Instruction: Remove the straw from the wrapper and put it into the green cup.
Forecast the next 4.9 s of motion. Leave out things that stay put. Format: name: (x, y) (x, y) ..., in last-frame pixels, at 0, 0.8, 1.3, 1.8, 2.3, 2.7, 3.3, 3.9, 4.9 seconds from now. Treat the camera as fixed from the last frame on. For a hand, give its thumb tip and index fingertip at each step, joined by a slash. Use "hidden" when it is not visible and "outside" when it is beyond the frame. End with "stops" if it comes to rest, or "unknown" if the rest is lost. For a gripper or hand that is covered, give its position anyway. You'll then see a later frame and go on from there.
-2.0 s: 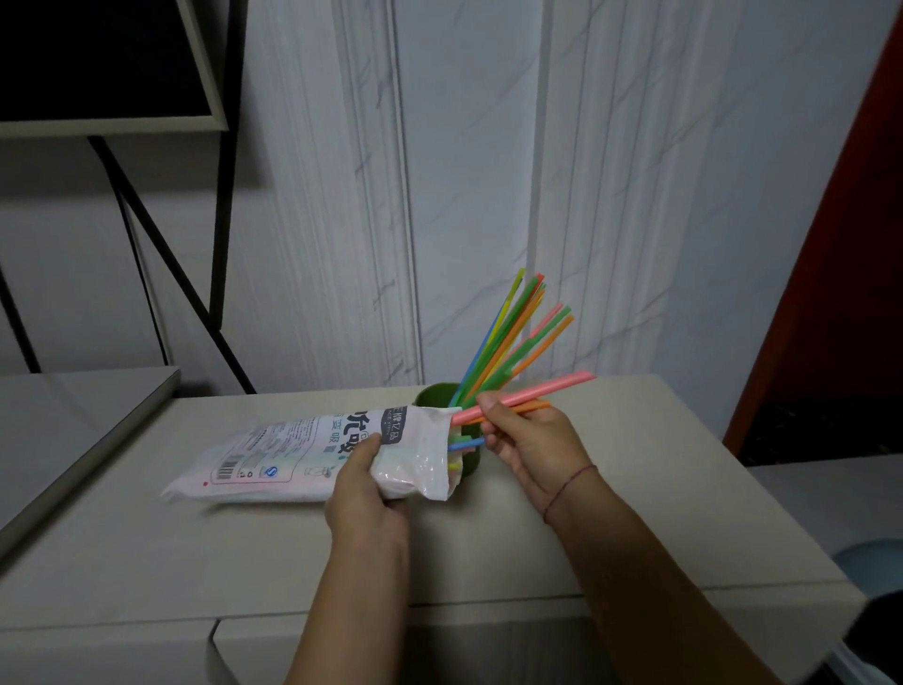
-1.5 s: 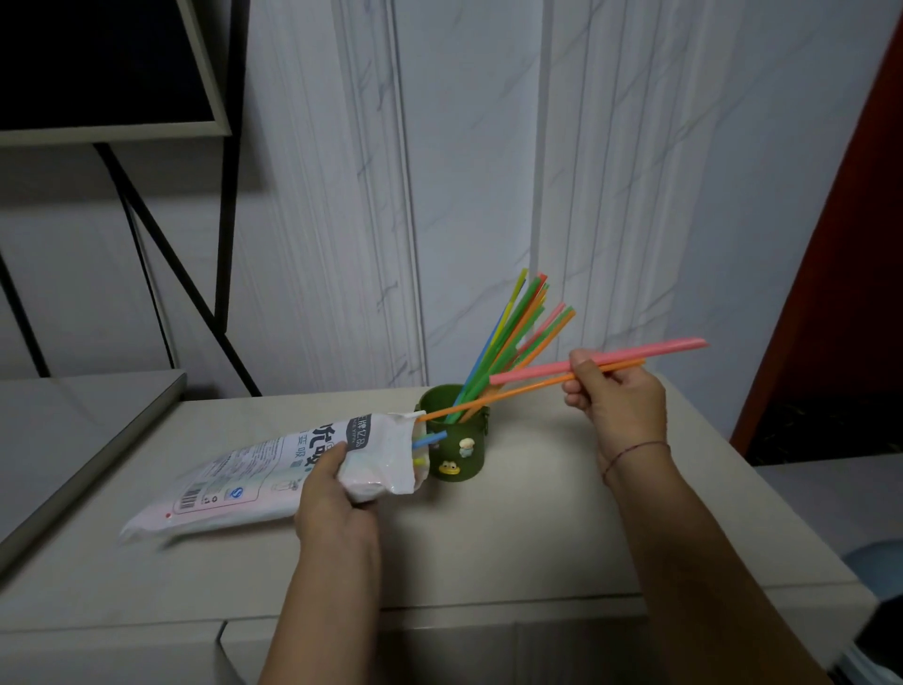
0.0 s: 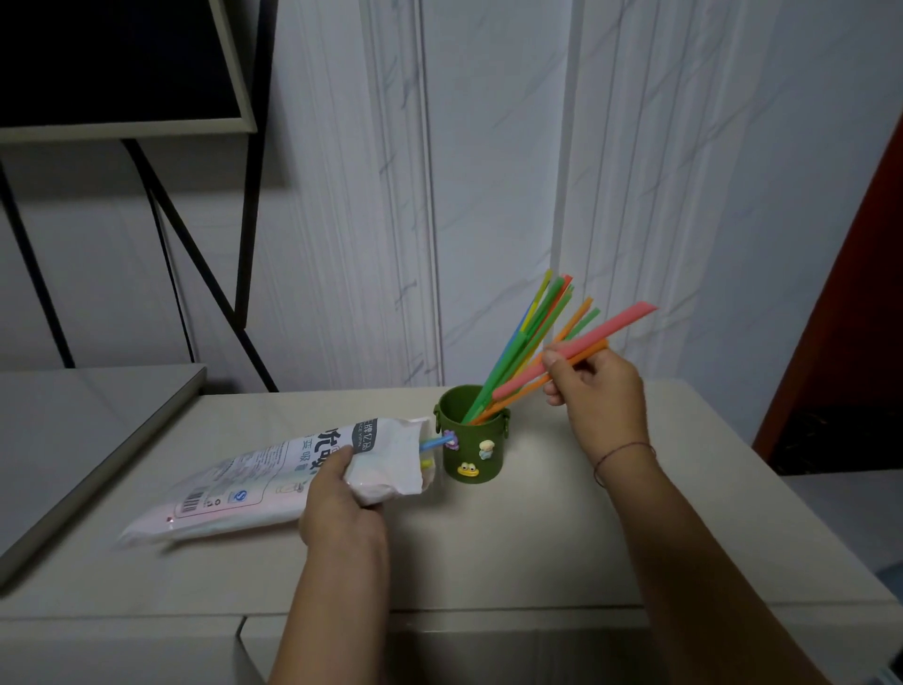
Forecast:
white plastic straw bag: (288, 477) (293, 473) (307, 455) (290, 422) (303, 461) (285, 465) (298, 462) (277, 476) (295, 470)
pink and orange straws: (562, 359) (523, 384) (532, 383) (532, 383) (532, 383) (532, 383) (532, 383) (532, 383) hidden
blue, pink and green straws: hidden hidden hidden (464, 447) (493, 426) (521, 413) (536, 406) (606, 371) (531, 379)
left hand: (360, 447)/(340, 449) (363, 442)/(341, 442) (378, 427)/(356, 424) (382, 413)/(351, 406) (373, 433)/(350, 432) (360, 431)/(337, 431) (369, 435)/(344, 434) (352, 444)/(331, 441) (365, 442)/(344, 439)
right hand: (550, 350)/(546, 354) (506, 382)/(517, 377) (499, 409)/(504, 436) (466, 434)/(455, 433) (483, 413)/(477, 414) (537, 395)/(529, 398) (512, 391)/(507, 396) (590, 355)/(585, 356) (532, 374)/(532, 375)

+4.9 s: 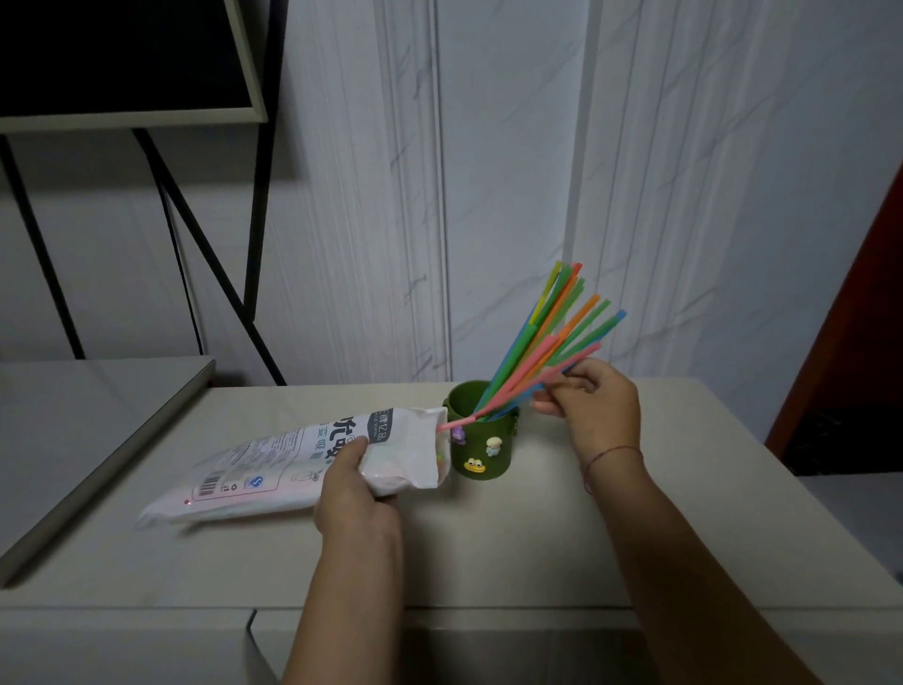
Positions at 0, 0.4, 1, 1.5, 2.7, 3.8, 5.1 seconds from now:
white plastic straw bag: (305, 465) (308, 454) (282, 370) (281, 452) (283, 470) (302, 462) (284, 475)
green and pale pink straws: hidden hidden hidden (462, 446) (493, 413) (551, 398) (551, 374)
left hand: (376, 437)/(354, 434) (380, 429)/(359, 425) (395, 396)/(344, 387) (373, 428)/(346, 431) (358, 434)/(338, 431) (377, 439)/(354, 435) (360, 443)/(344, 440)
right hand: (546, 370)/(546, 371) (517, 415)/(522, 421) (488, 428)/(451, 434) (467, 426)/(459, 426) (513, 388)/(504, 388) (500, 394)/(491, 396) (510, 389)/(507, 413)

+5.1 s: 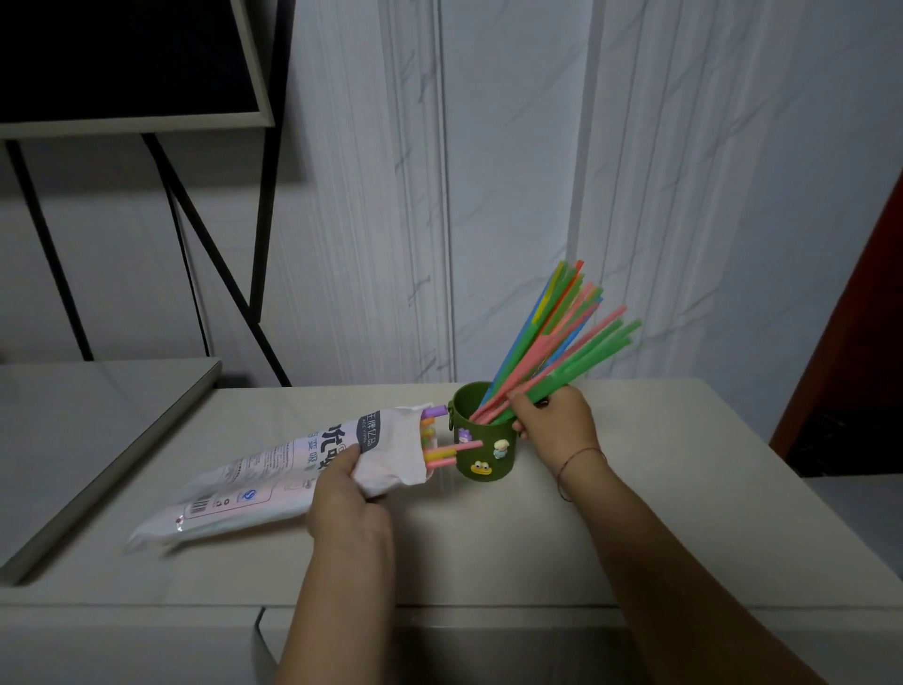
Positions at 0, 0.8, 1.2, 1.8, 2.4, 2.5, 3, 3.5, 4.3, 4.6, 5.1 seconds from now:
white plastic straw bag: (291, 475) (296, 470) (306, 464) (264, 395) (282, 467) (284, 466) (286, 467) (301, 464) (274, 476) (279, 475) (284, 472)
pink and yellow straws: (449, 453) (454, 453) (461, 454) (478, 465) (485, 421) (488, 421) (516, 411) (535, 404) (608, 378) (572, 380) (551, 384)
left hand: (366, 443)/(349, 440) (372, 442)/(354, 437) (378, 439)/(356, 434) (379, 401)/(335, 397) (361, 433)/(341, 430) (364, 432)/(345, 433) (365, 434)/(344, 430) (380, 433)/(358, 430) (353, 437)/(334, 436) (359, 438)/(338, 441) (363, 436)/(343, 437)
right hand: (515, 389)/(511, 413) (539, 375)/(538, 380) (523, 394)/(525, 405) (468, 422)/(444, 435) (517, 405)/(511, 404) (520, 400)/(514, 397) (523, 390)/(515, 391) (496, 402)/(487, 403) (592, 368)/(589, 370) (543, 386)/(540, 392) (529, 383)/(538, 394)

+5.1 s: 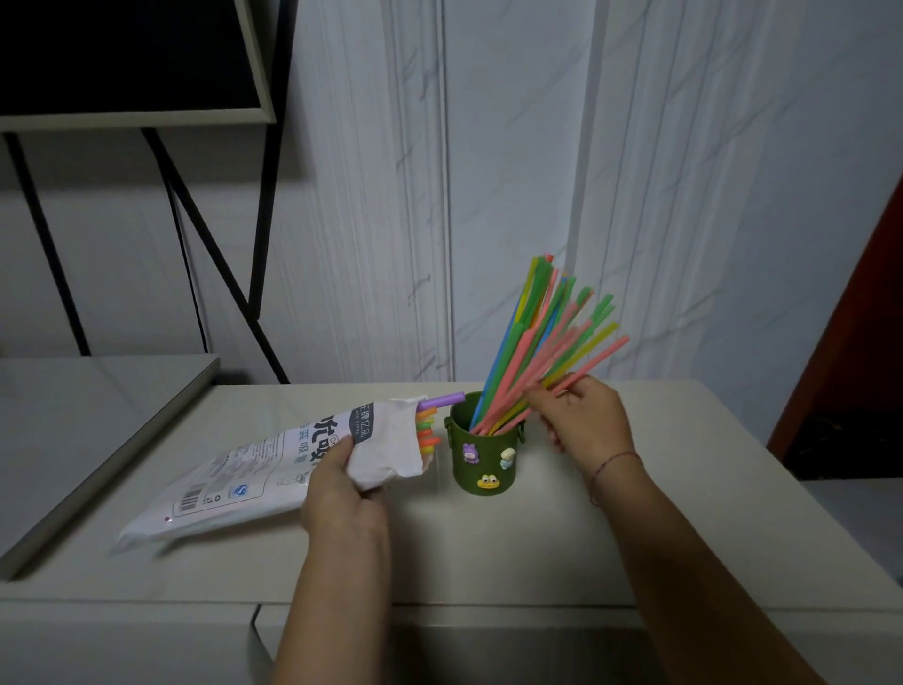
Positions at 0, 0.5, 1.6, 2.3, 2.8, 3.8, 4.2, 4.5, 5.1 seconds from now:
white plastic straw bag: (282, 469) (282, 456) (288, 426) (300, 432) (292, 431) (289, 452) (297, 456) (278, 464) (285, 462)
purple, yellow and orange straws: hidden hidden (460, 443) (472, 436) (472, 431) (484, 430) (491, 424) (514, 410) (522, 407)
left hand: (362, 434)/(341, 435) (368, 429)/(344, 427) (378, 409)/(356, 399) (386, 414)/(369, 404) (380, 414)/(353, 408) (374, 427)/(350, 419) (379, 430)/(360, 423) (361, 428)/(339, 421) (368, 431)/(349, 419)
right hand: (528, 383)/(537, 394) (519, 441)/(528, 443) (447, 437)/(445, 422) (446, 439)/(444, 417) (475, 425)/(466, 417) (490, 416)/(481, 411) (470, 420)/(466, 412) (527, 393)/(519, 391) (498, 395)/(494, 396)

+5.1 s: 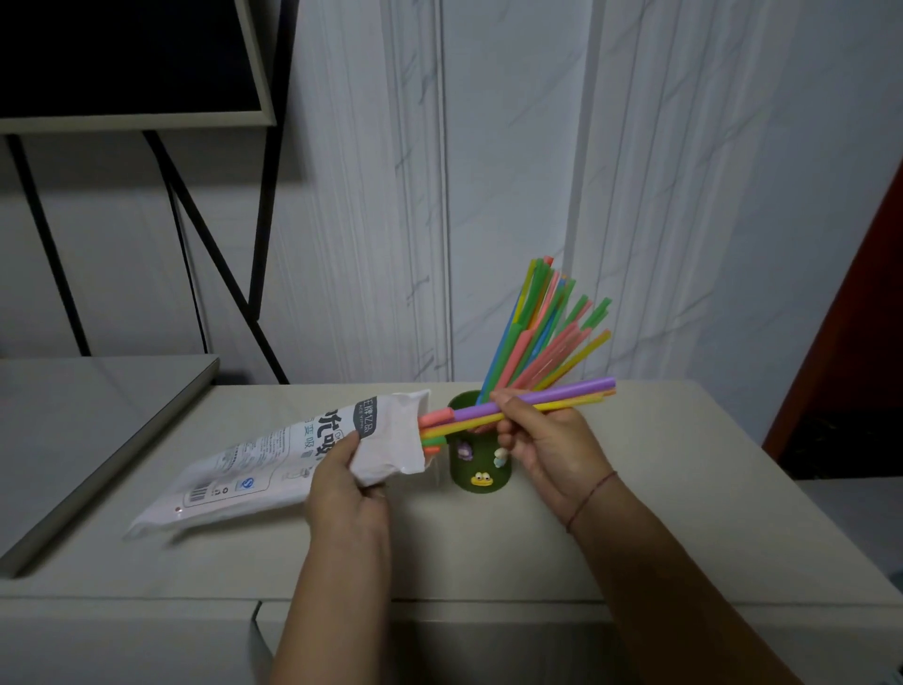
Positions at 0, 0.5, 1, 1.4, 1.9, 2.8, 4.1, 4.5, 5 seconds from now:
white plastic straw bag: (285, 460) (265, 473) (291, 459) (295, 462) (304, 450) (280, 466) (293, 458) (311, 456) (316, 456)
purple, yellow and orange straws: (519, 405) (574, 383) (555, 385) (538, 389) (529, 399) (596, 369) (482, 354) (535, 374) (535, 374)
left hand: (368, 429)/(348, 418) (347, 433)/(325, 427) (371, 431)/(349, 423) (374, 425)/(363, 421) (378, 423)/(363, 410) (355, 432)/(337, 420) (366, 431)/(346, 427) (379, 430)/(358, 421) (386, 431)/(362, 426)
right hand: (495, 394)/(491, 395) (583, 362)/(582, 370) (551, 367)/(546, 375) (540, 369)/(537, 377) (492, 394)/(488, 398) (564, 363)/(561, 372) (507, 392)/(505, 381) (526, 403)/(514, 387) (538, 426)/(530, 426)

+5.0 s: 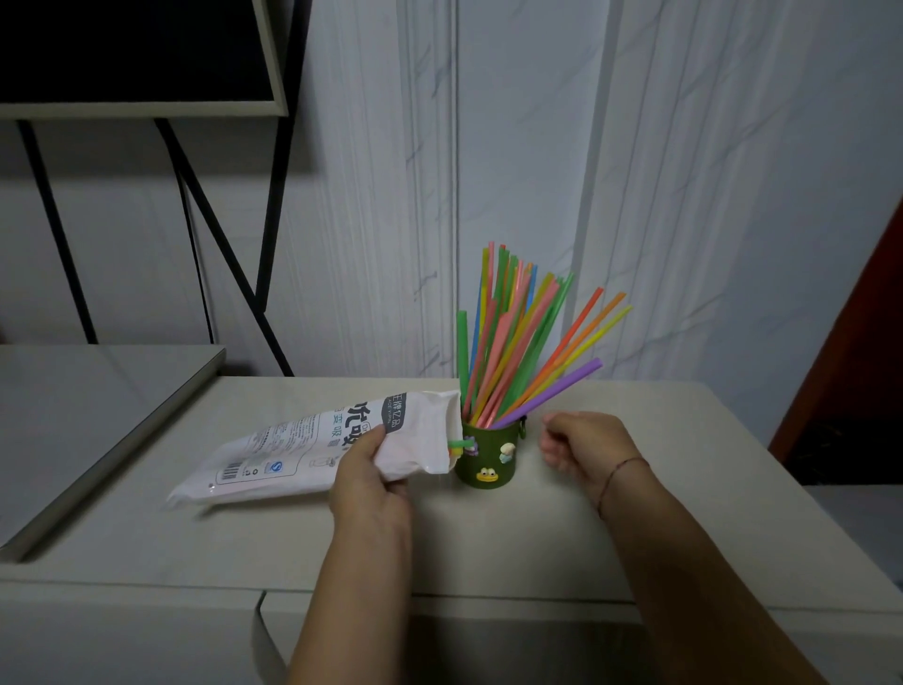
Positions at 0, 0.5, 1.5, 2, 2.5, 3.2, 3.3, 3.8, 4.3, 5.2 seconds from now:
white plastic straw bag: (322, 449) (281, 392) (284, 450) (290, 452) (303, 451) (292, 458) (293, 457) (300, 454) (304, 454) (293, 398)
green, yellow and red straws: hidden (473, 461) (499, 415) (526, 405) (553, 400) (597, 374) (575, 367) (555, 373) (539, 375) (540, 377)
left hand: (393, 426)/(369, 420) (391, 404)/(355, 391) (371, 427)/(343, 429) (378, 423)/(347, 427) (384, 426)/(354, 427) (374, 430)/(351, 430) (374, 431)/(353, 427) (381, 431)/(361, 425) (387, 431)/(366, 427) (400, 419)/(368, 402)
right hand: (546, 424)/(538, 424) (457, 432)/(445, 450) (538, 391)/(537, 391) (508, 395)/(507, 393) (501, 392)/(497, 392) (558, 369)/(552, 377) (534, 376)/(528, 385) (505, 390)/(506, 387) (512, 382)/(512, 389) (499, 428)/(459, 441)

